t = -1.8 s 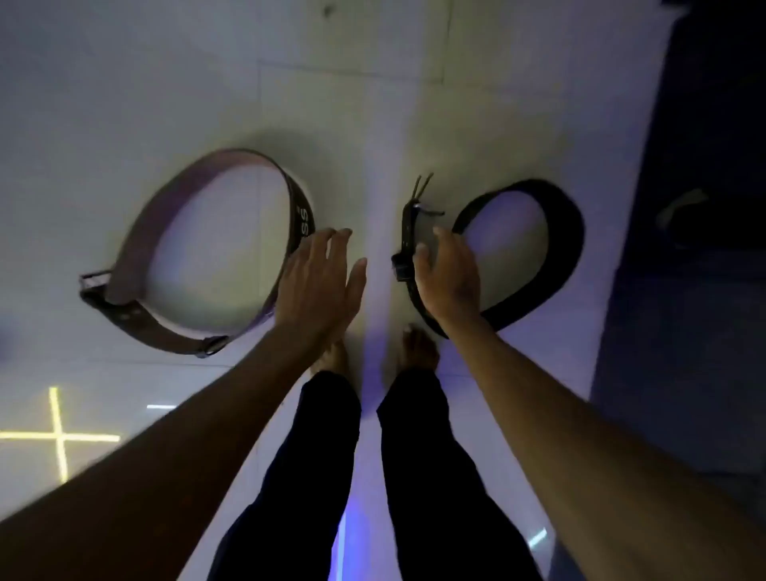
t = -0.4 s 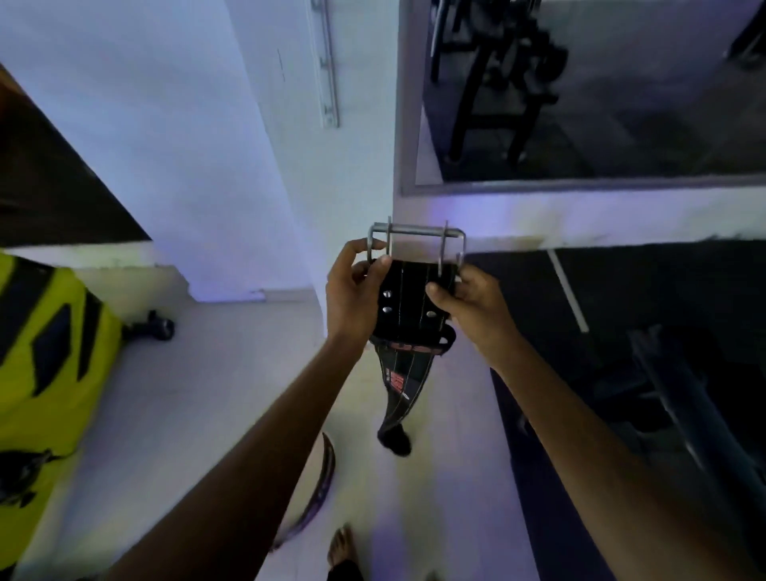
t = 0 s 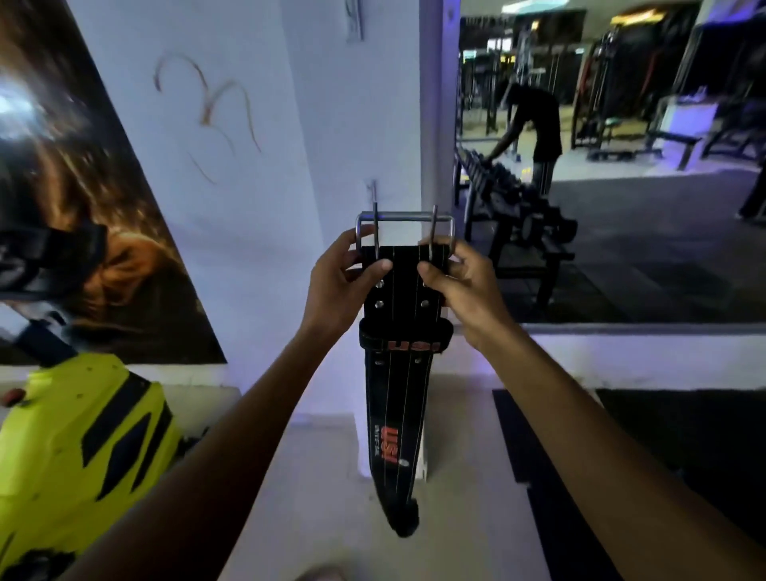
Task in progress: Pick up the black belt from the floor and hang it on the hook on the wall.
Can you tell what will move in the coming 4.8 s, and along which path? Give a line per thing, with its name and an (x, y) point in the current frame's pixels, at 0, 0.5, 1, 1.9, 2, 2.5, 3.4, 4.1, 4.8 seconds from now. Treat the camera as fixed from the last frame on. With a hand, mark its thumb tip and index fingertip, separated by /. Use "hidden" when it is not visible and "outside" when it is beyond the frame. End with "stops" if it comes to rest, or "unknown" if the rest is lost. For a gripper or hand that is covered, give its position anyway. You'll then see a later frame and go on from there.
black USI weightlifting belt with red logo: (399, 401) (330, 298) (316, 258) (330, 248) (326, 249) (320, 257) (324, 275) (341, 295) (324, 284)
left hand: (384, 262)/(379, 233) (257, 10)/(262, 7) outside outside outside outside (256, 94)/(293, 127) (326, 274)/(328, 280) (325, 300)/(325, 295)
right hand: (419, 270)/(421, 251) outside/(322, 3) outside (330, 111)/(333, 100) (333, 182)/(339, 175) (367, 188)/(370, 190) outside outside outside

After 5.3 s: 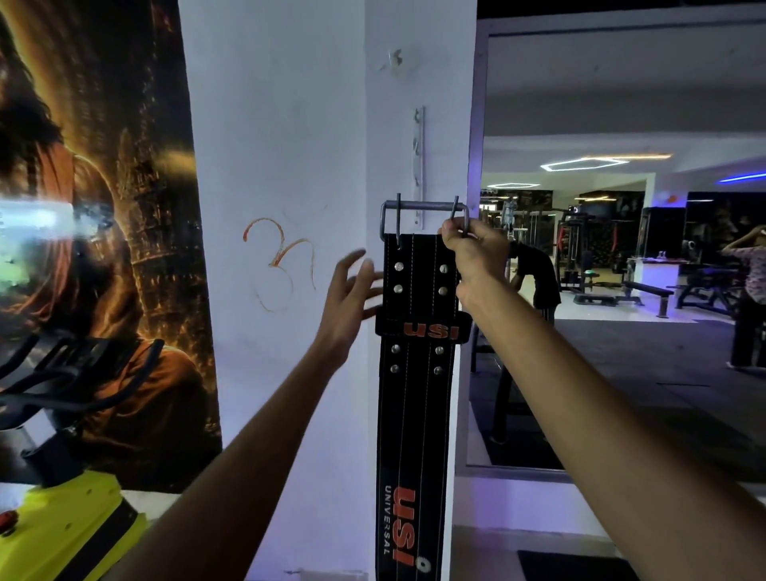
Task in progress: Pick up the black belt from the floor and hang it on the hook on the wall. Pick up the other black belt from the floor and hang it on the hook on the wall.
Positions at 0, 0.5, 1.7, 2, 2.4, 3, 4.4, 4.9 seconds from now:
black USI weightlifting belt with red logo: (415, 437) (406, 391) (418, 304) (415, 306) (415, 304) (416, 310) hidden hidden
left hand: (366, 261)/(369, 252) (397, 245)/(395, 211) (402, 218)/(397, 214) (404, 217)/(398, 215) (403, 222)/(397, 225) (397, 231)/(395, 241) outside outside
right hand: (443, 228)/(445, 223) (438, 225)/(445, 218) (427, 212)/(428, 211) (428, 216)/(434, 209) (426, 219)/(435, 211) (435, 235)/(436, 224) outside outside

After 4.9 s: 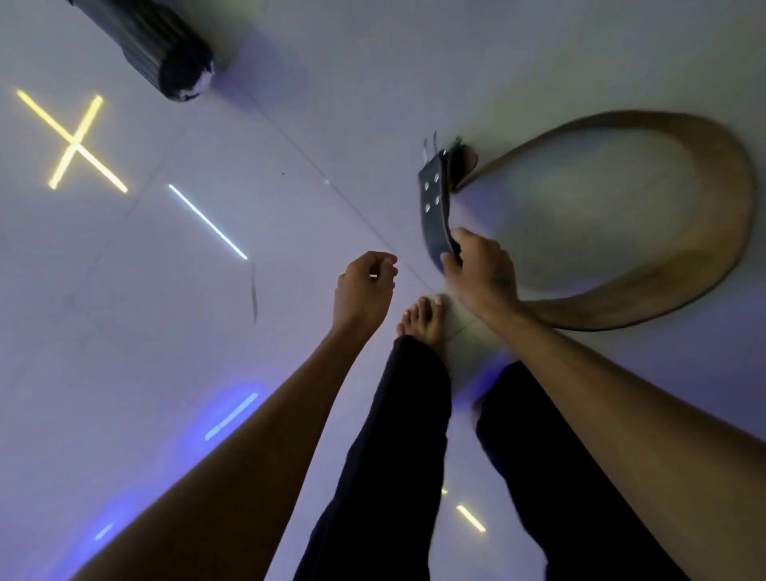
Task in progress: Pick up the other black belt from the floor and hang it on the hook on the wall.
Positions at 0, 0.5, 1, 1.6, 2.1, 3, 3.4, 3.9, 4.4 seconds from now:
black Rishi Fitness belt with tan lining: (700, 258) outside hidden hidden hidden hidden hidden hidden hidden
right hand: (449, 252)/(452, 256) outside unknown

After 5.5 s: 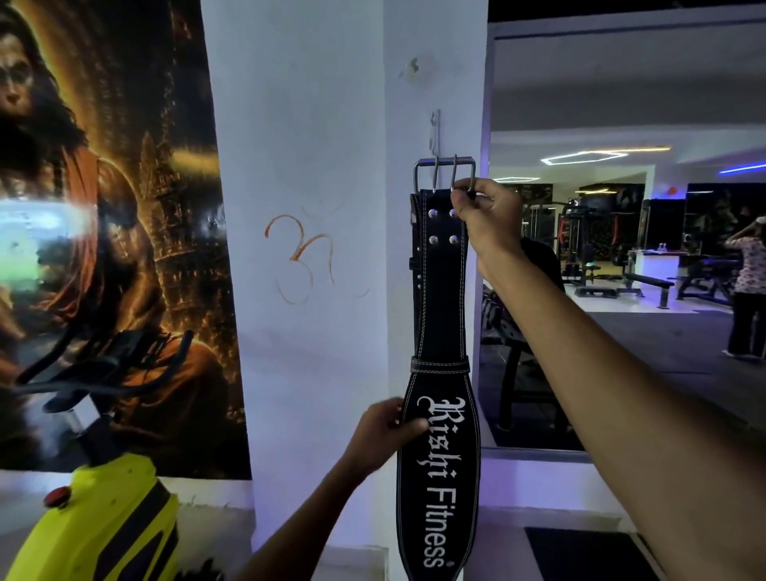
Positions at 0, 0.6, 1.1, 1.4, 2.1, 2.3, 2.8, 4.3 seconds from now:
black Rishi Fitness belt with tan lining: (439, 419) (447, 426) (447, 429) (473, 411) (448, 320) (433, 293) (429, 264) (432, 261)
left hand: (429, 424)/(423, 416) (421, 360)/(423, 360) (446, 227)/(425, 196) (468, 218)/(470, 190) (441, 189)/(432, 161) (437, 174)/(425, 148) (435, 156)/(422, 140) (431, 153)/(423, 149)
right hand: (456, 199)/(455, 189) (464, 208)/(464, 197) (471, 222)/(493, 207) (491, 214)/(491, 189) (455, 185)/(458, 168) (446, 169)/(450, 155) (440, 151)/(445, 143) (442, 153)/(445, 149)

